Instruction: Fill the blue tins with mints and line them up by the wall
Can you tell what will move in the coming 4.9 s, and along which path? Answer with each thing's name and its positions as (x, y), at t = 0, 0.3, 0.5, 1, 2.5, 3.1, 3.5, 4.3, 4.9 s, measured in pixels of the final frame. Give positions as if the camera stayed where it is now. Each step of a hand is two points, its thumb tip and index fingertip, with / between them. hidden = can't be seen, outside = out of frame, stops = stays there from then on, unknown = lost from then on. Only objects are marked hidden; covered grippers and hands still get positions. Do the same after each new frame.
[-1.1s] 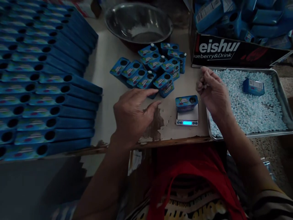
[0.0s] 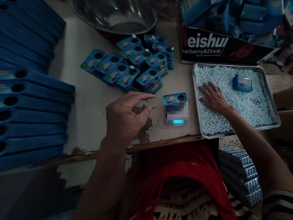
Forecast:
left hand: (153, 102)/(155, 97) (149, 105)/(149, 99) (152, 103)/(153, 97) (151, 108)/(151, 99) (147, 107)/(145, 94) (141, 114)/(138, 100) (137, 114)/(137, 102) (138, 115)/(138, 101) (152, 107)/(151, 92)
right hand: (202, 99)/(201, 89) (212, 99)/(214, 102) (230, 91)/(228, 93) (219, 85)/(223, 92) (210, 90)/(211, 90) (183, 96)/(182, 95) (179, 100)/(180, 100) (200, 99)/(200, 95) (211, 106)/(209, 106)

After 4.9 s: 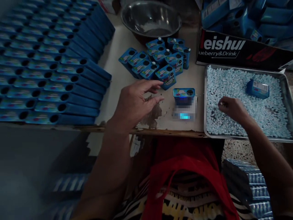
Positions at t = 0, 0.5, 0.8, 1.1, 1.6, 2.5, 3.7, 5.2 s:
blue mint tin: (167, 76) (167, 76) (167, 76) (167, 76) (164, 75) (188, 100) stops
blue mint tin: (184, 96) (184, 96) (184, 96) (184, 96) (184, 96) (42, 4) (92, 60) (92, 60)
left hand: (162, 97)/(163, 84) (166, 95)/(168, 82) (161, 97)/(163, 83) (162, 97)/(163, 79) (172, 101)/(169, 85) (57, 13)/outside (147, 95)/(150, 83) (162, 113)/(160, 106)
right hand: (218, 107)/(217, 106) (208, 86)/(208, 90) (186, 90)/(188, 92) (189, 81)/(188, 84) (173, 74)/(170, 71) (194, 105)/(195, 101) unknown

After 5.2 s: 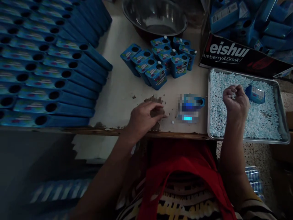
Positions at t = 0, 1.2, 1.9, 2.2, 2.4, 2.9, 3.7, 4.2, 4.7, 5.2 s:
blue mint tin: (193, 104) (193, 104) (193, 104) (193, 104) (193, 104) (211, 105) (206, 101) (190, 103) stops
left hand: (165, 114)/(164, 108) (186, 115)/(185, 115) (185, 88)/(184, 89) (212, 89)/(214, 67) (189, 106)/(186, 87) (205, 101)/(214, 101) (196, 101)/(205, 96) (193, 107)/(186, 96) (163, 99)/(155, 90) (175, 100)/(173, 88)
right hand: (237, 85)/(239, 86) (231, 94)/(231, 100) (229, 96)/(226, 97) (246, 95)/(234, 96) (250, 100)/(245, 100) (217, 101)/(214, 100) (215, 100)/(217, 101) (221, 98)/(219, 99) (221, 99)/(220, 98) (212, 84)/(212, 86)

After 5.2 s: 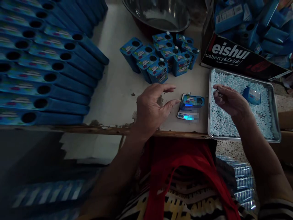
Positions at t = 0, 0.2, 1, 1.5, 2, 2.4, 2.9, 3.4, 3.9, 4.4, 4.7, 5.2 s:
blue mint tin: (193, 103) (194, 103) (193, 103) (193, 103) (197, 104) outside (100, 42) stops
blue mint tin: (158, 71) (158, 71) (158, 71) (158, 74) (195, 75) (195, 104) (192, 103) (192, 103) (192, 103) (196, 104) (195, 103) (192, 104)
left hand: (179, 100)/(178, 88) (190, 106)/(192, 85) (185, 110)/(183, 88) (170, 112)/(166, 95) (191, 109)/(199, 99) (79, 15)/outside (106, 35)/(96, 28) unknown
right hand: (214, 85)/(215, 88) (207, 78)/(208, 79) (204, 78)/(206, 85) (168, 72)/(165, 71) (202, 77)/(202, 76) (199, 108)/(198, 106) (234, 106)/(233, 109) (218, 117)/(218, 112) (234, 96)/(230, 104) (239, 75)/(222, 84) (227, 74)/(213, 83) (230, 93)/(228, 101)

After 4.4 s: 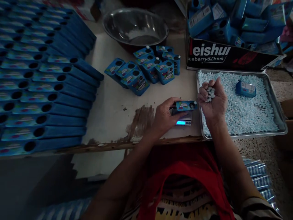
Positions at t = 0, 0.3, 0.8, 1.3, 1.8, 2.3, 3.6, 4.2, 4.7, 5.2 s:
blue mint tin: (185, 107) (184, 106) (183, 107) (183, 107) (181, 108) (181, 108) (81, 61) (78, 60) (74, 60) (74, 60)
blue mint tin: (114, 69) (114, 69) (114, 69) (114, 69) (114, 69) (114, 69) (114, 69) (82, 65) (184, 108) (183, 106)
left hand: (185, 112)/(182, 102) (184, 111)/(182, 101) (162, 124)/(159, 122) (167, 132)/(168, 133) (180, 106)/(179, 107) (172, 103)/(173, 103) (96, 56)/(84, 45) (89, 63)/(75, 35) (183, 114)/(194, 101) (142, 117)/(143, 109)
right hand: (215, 70)/(202, 83) (203, 73)/(193, 84) (219, 90)/(219, 98) (224, 97)/(226, 106) (208, 105)/(208, 102) (209, 103)/(210, 101) (213, 105)/(215, 103) (219, 101)/(221, 102) (219, 97)/(220, 101) (206, 70)/(202, 83)

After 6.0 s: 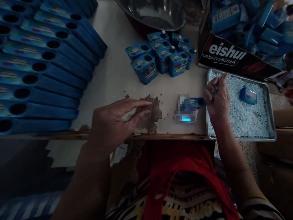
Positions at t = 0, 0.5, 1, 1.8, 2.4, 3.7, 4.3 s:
blue mint tin: (193, 103) (193, 103) (193, 103) (193, 103) (193, 103) (198, 105) outside
blue mint tin: (179, 64) (179, 64) (179, 64) (179, 64) (179, 64) (179, 64) (187, 75)
left hand: (150, 109)/(152, 105) (155, 110)/(158, 104) (170, 108)/(173, 103) (179, 110)/(180, 96) (177, 111)/(176, 96) (196, 113)/(200, 100) outside
right hand: (222, 66)/(204, 80) (225, 65)/(214, 83) (217, 99)/(219, 100) (200, 93)/(203, 101) (204, 93)/(204, 92) (199, 69)/(195, 73) (195, 78)/(194, 78)

